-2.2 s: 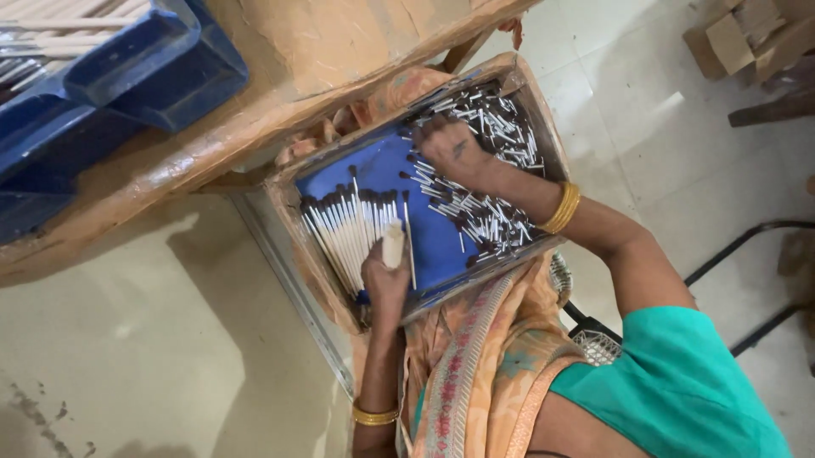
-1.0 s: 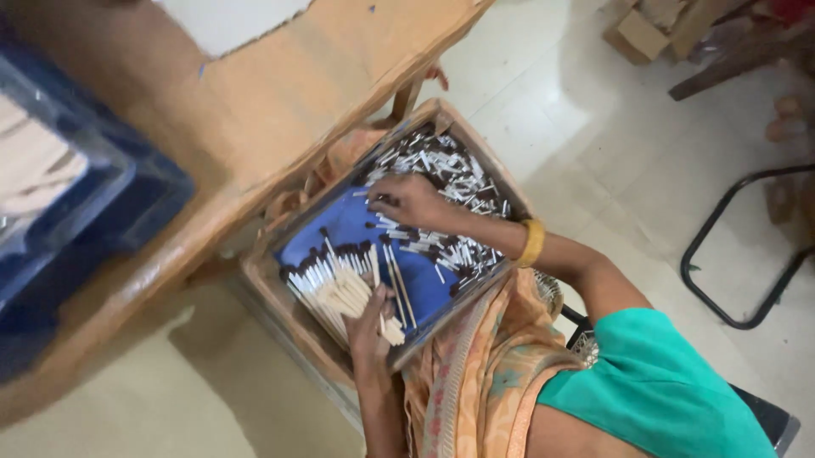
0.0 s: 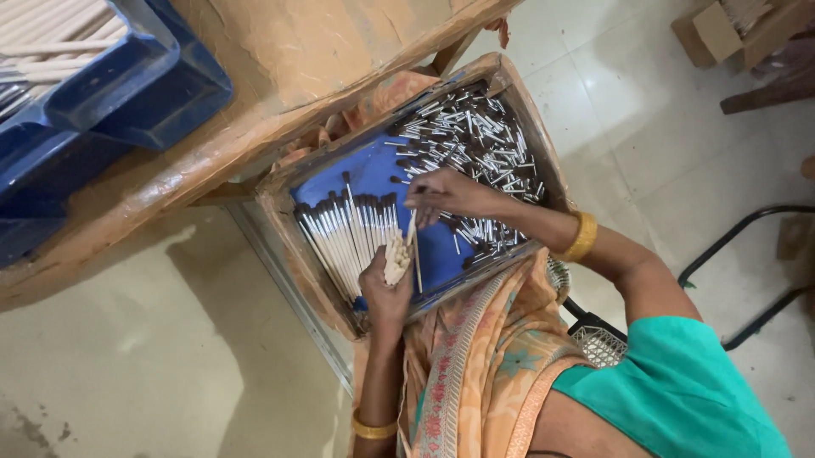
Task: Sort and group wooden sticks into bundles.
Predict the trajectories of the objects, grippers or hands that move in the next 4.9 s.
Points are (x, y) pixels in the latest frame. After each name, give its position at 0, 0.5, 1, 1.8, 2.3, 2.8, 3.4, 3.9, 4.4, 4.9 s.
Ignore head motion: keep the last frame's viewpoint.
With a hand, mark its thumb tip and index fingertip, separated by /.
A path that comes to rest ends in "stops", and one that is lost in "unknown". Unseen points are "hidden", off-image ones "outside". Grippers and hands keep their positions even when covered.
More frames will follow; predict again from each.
bundle of wooden sticks: (397, 260) (368, 266) (376, 264) (370, 263) (389, 262) (404, 253) (371, 268) (393, 270) (365, 272) (375, 269)
left hand: (403, 260)/(399, 249) (386, 258)/(379, 252) (400, 246)/(402, 239) (393, 253)/(393, 242) (403, 256)/(398, 248) (404, 267)/(397, 246) (392, 255)/(394, 237) (391, 268)/(387, 256) (386, 257)/(385, 249) (404, 254)/(401, 248)
right hand: (410, 198)/(406, 207) (393, 160)/(394, 155) (409, 198)/(408, 204) (404, 174)/(403, 176) (408, 205)/(407, 208) (446, 196)/(436, 182) (413, 187)/(408, 192) (394, 214)/(404, 220) (394, 204)/(393, 203) (412, 206)/(413, 206)

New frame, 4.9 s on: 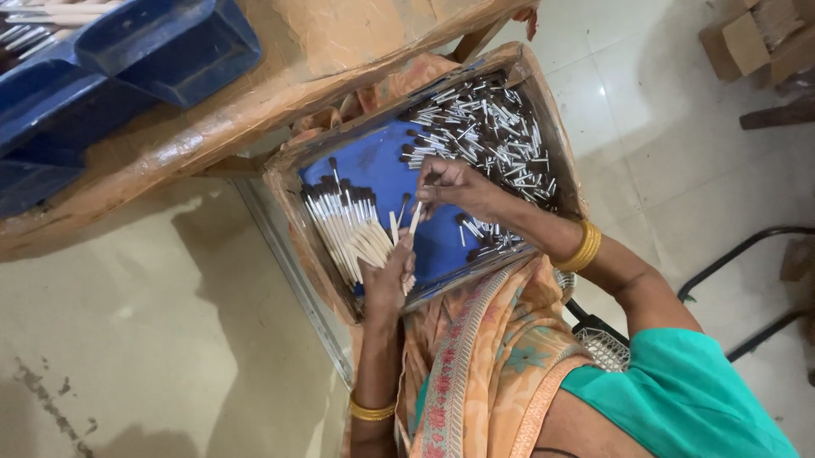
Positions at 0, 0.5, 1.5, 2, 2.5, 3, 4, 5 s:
bundle of wooden sticks: (379, 253) (367, 260) (393, 245) (371, 260) (370, 254) (397, 244) (387, 249) (387, 259)
left hand: (410, 240)/(407, 234) (385, 257)/(386, 261) (408, 231)/(413, 219) (386, 261)/(379, 247) (390, 238)/(388, 224) (401, 241)/(398, 227) (402, 237)/(404, 225) (411, 247)/(410, 237)
right hand: (423, 192)/(424, 192) (425, 139)/(421, 129) (427, 188)/(425, 184) (412, 171)/(407, 160) (405, 165)/(403, 167) (408, 190)/(409, 192) (420, 173)/(415, 176) (421, 199)/(420, 201)

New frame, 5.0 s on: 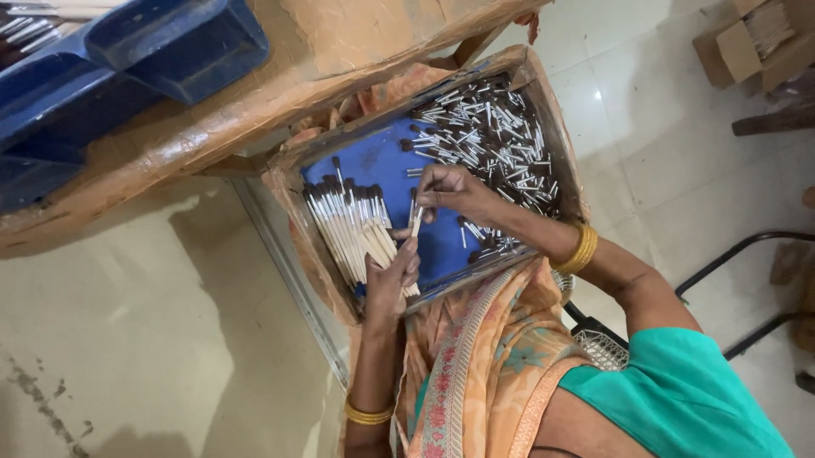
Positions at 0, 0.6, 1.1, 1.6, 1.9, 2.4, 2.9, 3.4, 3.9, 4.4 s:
bundle of wooden sticks: (387, 257) (374, 256) (384, 249) (371, 257) (373, 252) (381, 251) (368, 261) (383, 249) (373, 258) (380, 259)
small wooden-handled paintbrush: hidden hidden hidden hidden hidden hidden hidden (409, 214) (418, 229) (427, 244)
left hand: (411, 245)/(410, 235) (390, 255)/(389, 243) (404, 242)/(408, 227) (387, 257)/(384, 243) (394, 239)/(392, 228) (406, 240)/(404, 231) (383, 260)/(382, 247) (395, 234)/(405, 221) (382, 265)/(378, 246) (390, 238)/(391, 222)
right hand: (422, 197)/(421, 199) (432, 162)/(426, 158) (417, 192)/(415, 196) (397, 175)/(410, 173) (411, 174)/(409, 176) (419, 195)/(419, 198) (417, 162)/(410, 152) (422, 175)/(417, 178) (405, 195)/(408, 198) (408, 179)/(403, 178)

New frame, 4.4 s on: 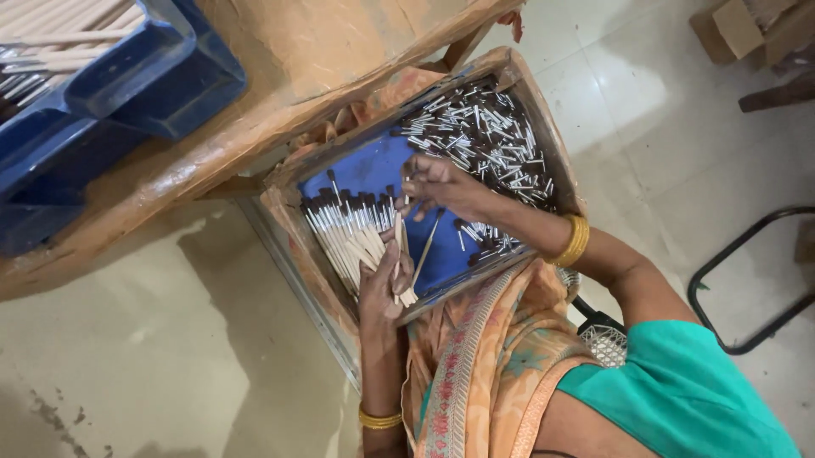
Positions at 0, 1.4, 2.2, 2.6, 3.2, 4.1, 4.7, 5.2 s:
bundle of wooden sticks: (385, 265) (387, 259) (391, 260) (391, 258) (401, 254) (367, 268) (383, 249) (369, 274)
left hand: (393, 244)/(394, 227) (396, 246)/(402, 249) (411, 248)/(413, 239) (411, 243)/(408, 234) (397, 260)/(399, 240) (383, 263)/(372, 251) (407, 245)/(412, 233) (378, 269)/(381, 258)
right hand: (408, 185)/(403, 184) (417, 188)/(411, 187) (419, 207)/(421, 205) (412, 206)/(413, 203) (409, 201)/(410, 202) (403, 141)/(406, 128) (415, 201)/(415, 204) (416, 157)/(409, 144)

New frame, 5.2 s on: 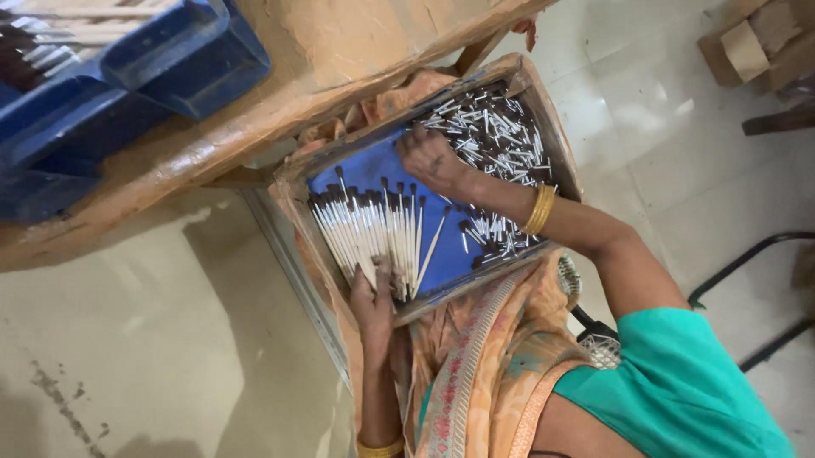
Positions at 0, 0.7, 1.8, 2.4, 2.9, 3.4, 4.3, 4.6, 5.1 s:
bundle of wooden sticks: (369, 270) (388, 250) (384, 249) (390, 248) (407, 244) (389, 254) (394, 253) (411, 247) (393, 255)
left hand: (379, 265)/(382, 255) (400, 246)/(407, 236) (397, 242)/(397, 221) (404, 249)/(405, 236) (408, 253)/(412, 241) (405, 245)/(411, 231) (420, 238)/(421, 228) (420, 235)/(417, 224) (402, 238)/(405, 228)
right hand: (419, 156)/(413, 143) (419, 191)/(417, 194) (414, 144)/(416, 139) (414, 209)/(417, 214) (427, 140)/(420, 128) (427, 188)/(422, 192) (421, 199)/(421, 200) (410, 199)/(416, 199) (397, 214)/(389, 208)

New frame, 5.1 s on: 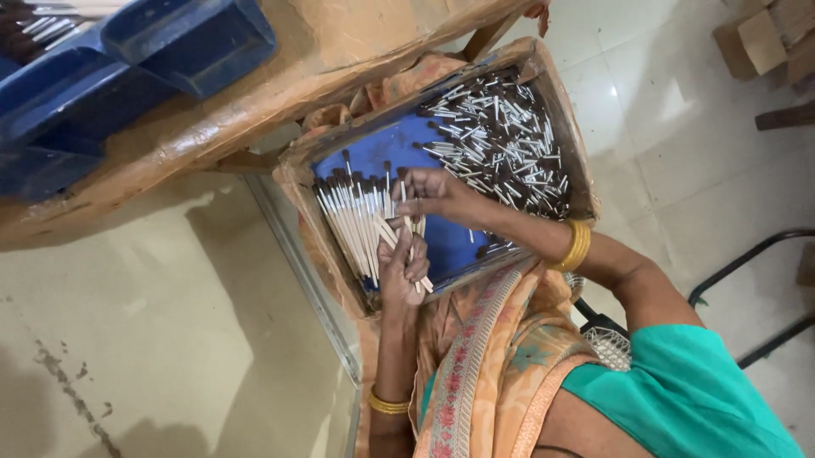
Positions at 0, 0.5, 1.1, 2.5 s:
bundle of wooden sticks: (397, 248) (376, 261) (409, 238) (405, 230)
left hand: (406, 231)/(409, 222) (381, 253)/(387, 250) (411, 237)/(417, 220) (417, 229)/(420, 221)
right hand: (402, 208)/(394, 200) (429, 163)/(418, 151) (433, 179)/(429, 181) (421, 182)/(421, 185)

